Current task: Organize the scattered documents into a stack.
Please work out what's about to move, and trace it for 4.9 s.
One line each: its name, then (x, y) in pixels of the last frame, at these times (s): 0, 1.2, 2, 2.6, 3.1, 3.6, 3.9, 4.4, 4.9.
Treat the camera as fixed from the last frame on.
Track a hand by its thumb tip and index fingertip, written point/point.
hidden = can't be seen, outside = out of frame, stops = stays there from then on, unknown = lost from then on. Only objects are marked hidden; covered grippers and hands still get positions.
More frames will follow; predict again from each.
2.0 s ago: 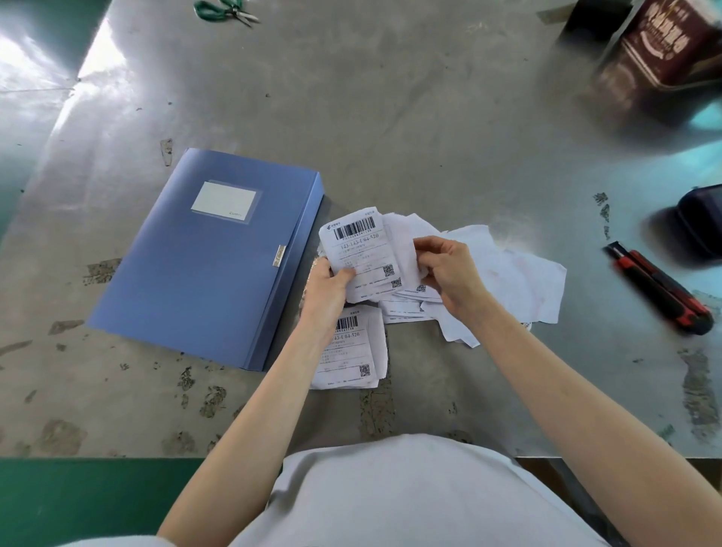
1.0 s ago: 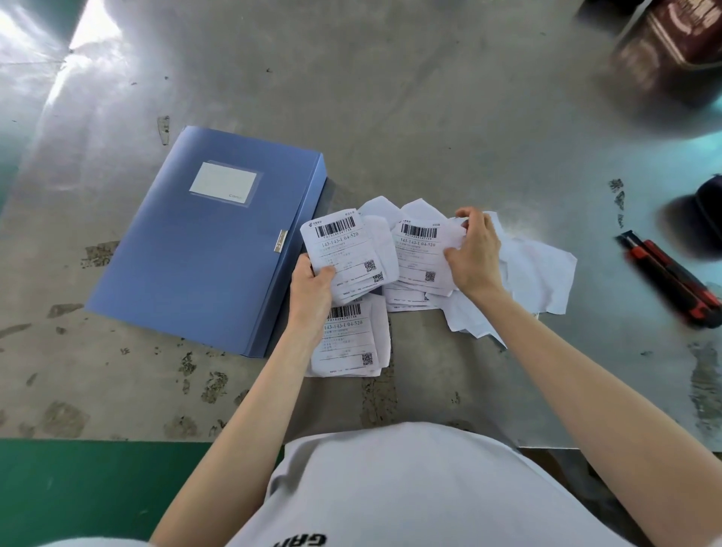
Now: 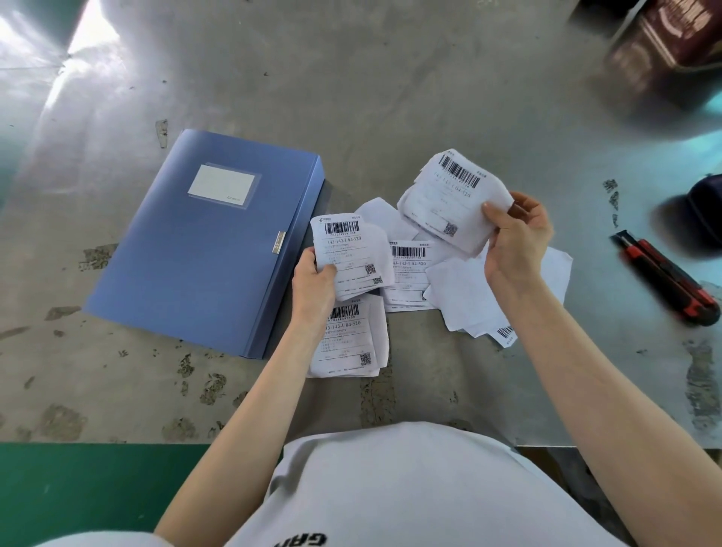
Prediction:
stack of white shipping labels: (349, 338) (349, 338) (344, 341) (345, 356) stops
bunch of white barcode labels: (352, 256) (348, 292) hidden hidden hidden hidden hidden hidden hidden
bunch of white barcode labels: (410, 274) (410, 274) (410, 274) (410, 274) (419, 290) (438, 288) (443, 285) (429, 296) (429, 296)
bunch of white barcode labels: (465, 293) (465, 293) (465, 293) (465, 293) (461, 288) (470, 279) (480, 268) (498, 270) (439, 286)
left hand: (331, 266)/(338, 250) (333, 302)/(329, 285) (315, 323)/(309, 308) (332, 314)/(330, 292) (396, 281)/(382, 262) (399, 268)/(390, 250) (398, 267)/(396, 253) (396, 264)/(382, 236) (405, 281)/(399, 274)
right hand: (481, 209)/(503, 196) (372, 293)/(376, 273) (366, 326)/(378, 298) (399, 306)/(416, 282) (447, 313)/(466, 281) (473, 302)/(476, 265) (485, 291)/(485, 258) (496, 262)/(493, 250) (471, 272)/(458, 272)

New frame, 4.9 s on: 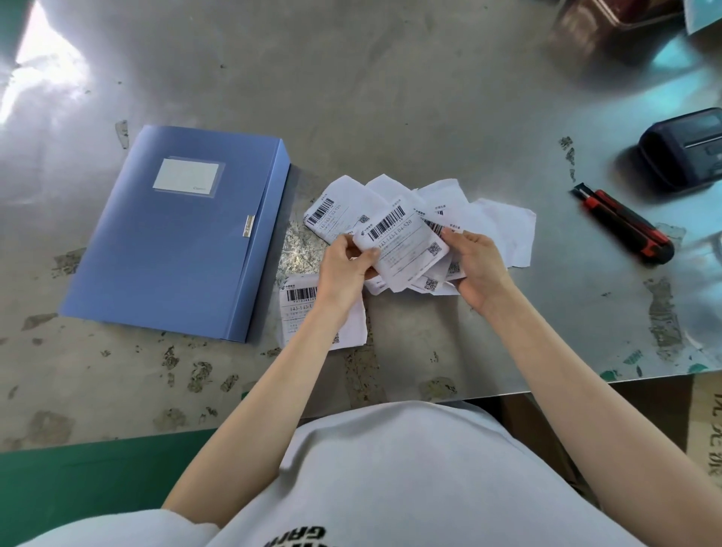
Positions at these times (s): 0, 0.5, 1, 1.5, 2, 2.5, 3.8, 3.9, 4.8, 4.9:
bunch of white barcode labels: (384, 241) (384, 241) (384, 241) (376, 256) (375, 257) (379, 229) (340, 270) (345, 267) (325, 272) (323, 277)
bunch of white barcode labels: (404, 245) (396, 271) (387, 276) (319, 303) hidden hidden hidden hidden hidden hidden
left hand: (376, 250)/(370, 243) (376, 259)/(375, 254) (369, 264)/(366, 253) (295, 296)/(295, 288) (303, 307)/(293, 291) (337, 268)/(329, 253) (293, 276)/(301, 273) (288, 278)/(295, 271) (299, 288)/(298, 276) (296, 290)/(303, 275)
right hand: (439, 234)/(426, 235) (418, 243)/(418, 243) (392, 258)/(382, 255) (394, 256)/(423, 234) (415, 256)/(418, 250) (415, 235)/(418, 234) (387, 261)/(388, 254) (392, 257)/(394, 252) (375, 275)/(381, 267) (372, 277)/(378, 268)

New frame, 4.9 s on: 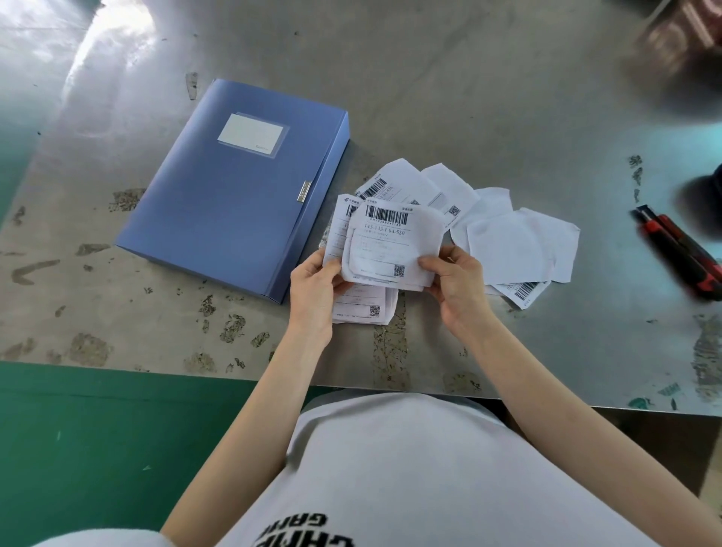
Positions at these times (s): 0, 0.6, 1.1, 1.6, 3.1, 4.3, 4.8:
stack of white shipping labels: (363, 305) (363, 305) (361, 286) (369, 286) stops
bunch of white barcode labels: (391, 244) (367, 272) hidden hidden hidden hidden hidden
white shipping label: (508, 248) (508, 248) (508, 248) (505, 244) (475, 253) (496, 218) (491, 212)
bunch of white barcode labels: (395, 184) (395, 184) (395, 184) (395, 184) (395, 184) (442, 191) (448, 183)
left hand: (341, 261)/(351, 247) (337, 287)/(345, 293) (336, 305)/(321, 274) (435, 263)/(432, 250) (445, 238)/(449, 229) (424, 208)/(405, 184) (421, 199)/(422, 193)
right hand: (417, 262)/(424, 253) (392, 285)/(397, 274) (395, 282)/(412, 261) (474, 271)/(518, 244) (486, 250)/(494, 235) (516, 220)/(521, 212) (510, 209)/(510, 208)

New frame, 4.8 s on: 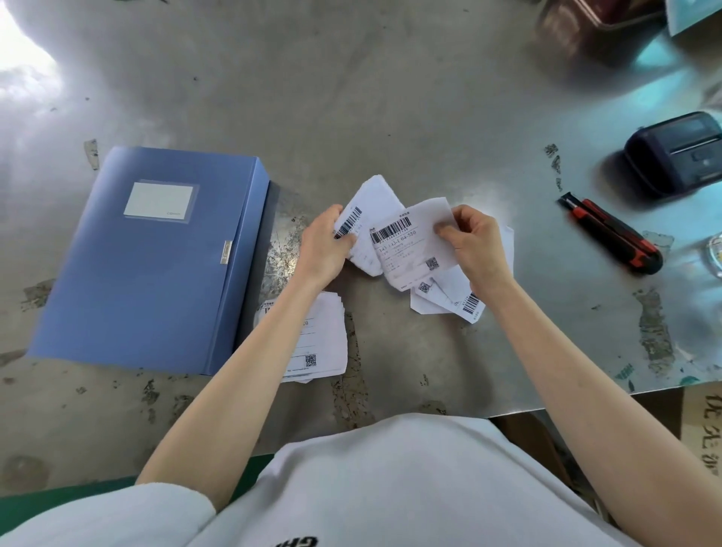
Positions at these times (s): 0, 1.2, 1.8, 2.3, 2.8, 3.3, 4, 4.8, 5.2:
white shipping label: (415, 242) (325, 321) hidden hidden hidden hidden hidden hidden hidden
bunch of white barcode labels: (482, 257) (482, 257) (482, 257) (466, 258) (459, 253) (456, 250) (424, 244) (400, 279) (392, 260)
left hand: (351, 234)/(350, 227) (295, 319)/(291, 304) (287, 342)/(280, 311) (394, 288)/(390, 271) (408, 267)/(405, 256) (398, 277)/(411, 272) (422, 275)/(434, 266) (375, 252)/(369, 245) (327, 251)/(322, 248)
right hand: (438, 229)/(437, 229) (372, 284)/(382, 265) (418, 277)/(416, 259) (456, 288)/(481, 255) (442, 285)/(455, 265) (470, 275)/(458, 243) (444, 239)/(419, 234) (419, 248)/(398, 256) (439, 239)/(442, 238)

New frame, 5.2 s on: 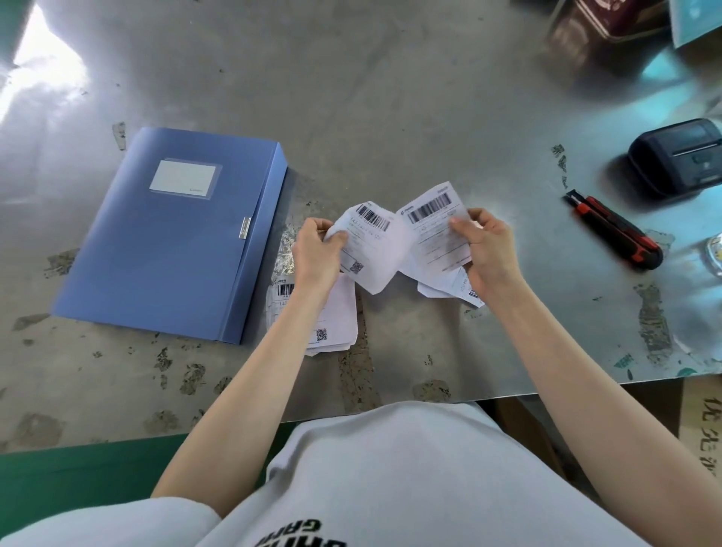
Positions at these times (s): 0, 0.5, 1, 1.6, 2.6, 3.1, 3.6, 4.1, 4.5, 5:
bunch of white barcode labels: (404, 237) (402, 226) (379, 228) (352, 239) (361, 243) (363, 227) (380, 237) (359, 245) (358, 252) (363, 256)
white shipping label: (440, 277) (440, 277) (440, 277) (423, 252) (402, 228) (389, 250) (376, 232) hidden hidden hidden
white shipping label: (472, 291) (472, 291) (472, 291) (472, 291) (472, 291) (472, 291) (472, 291) (445, 272) (451, 274) (445, 250)
left hand: (340, 231)/(335, 228) (357, 223)/(359, 212) (356, 238)/(355, 230) (333, 251)/(330, 243) (361, 243)/(361, 236) (366, 250)/(367, 242) (366, 241)/(368, 241) (345, 254)/(346, 245) (345, 260)/(346, 250) (349, 262)/(350, 254)
right hand: (448, 222)/(451, 221) (423, 232)/(436, 231) (428, 222)/(432, 223) (418, 274)/(425, 257) (403, 244)/(417, 226) (418, 240)/(411, 228) (400, 246)/(415, 232) (428, 281)/(446, 250) (461, 284)/(477, 250) (470, 227)/(482, 204)

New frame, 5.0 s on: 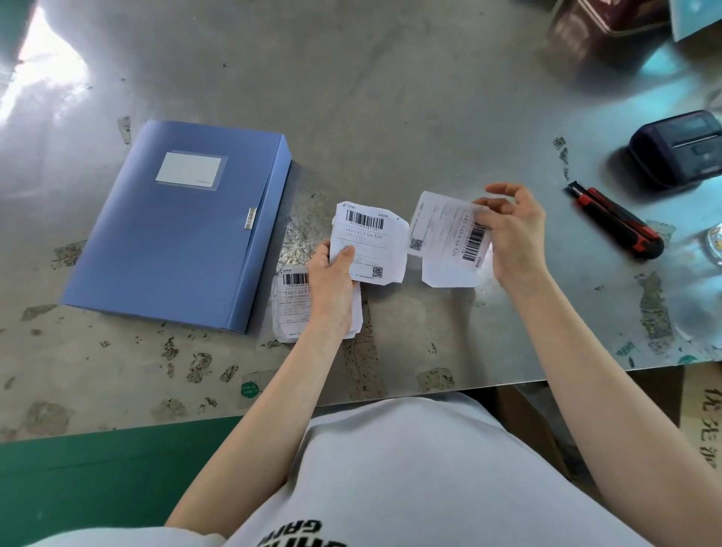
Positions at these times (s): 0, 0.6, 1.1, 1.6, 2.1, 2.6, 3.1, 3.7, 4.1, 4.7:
stack of white shipping labels: (307, 303) (307, 303) (307, 303) (307, 303) (307, 303) (307, 303) (307, 303) (307, 303) (307, 303) (322, 300)
bunch of white barcode labels: (369, 242) (405, 271) (379, 254) (376, 253) (388, 255) (382, 258) (382, 240) (420, 248) (402, 252) hidden
white shipping label: (451, 229) (404, 264) (375, 251) (372, 251) hidden hidden hidden hidden hidden hidden
white shipping label: (450, 272) (450, 272) (448, 256) (449, 259) (411, 222) (388, 259) (380, 240) hidden hidden hidden
left hand: (354, 250)/(354, 242) (385, 252)/(391, 253) (351, 248)/(363, 243) (347, 247)/(358, 240) (356, 246)/(366, 246) (343, 244)/(357, 244) (364, 245)/(366, 238) (392, 249)/(388, 237) (371, 243)/(370, 238) (294, 288)/(282, 273)
right hand: (473, 215)/(485, 192) (409, 225)/(398, 206) (461, 263)/(461, 233) (457, 260)/(455, 241) (418, 235)/(413, 224) (429, 256)/(412, 256) (424, 224)/(435, 203) (433, 257)/(437, 242) (422, 252)/(426, 233) (343, 294)/(358, 250)

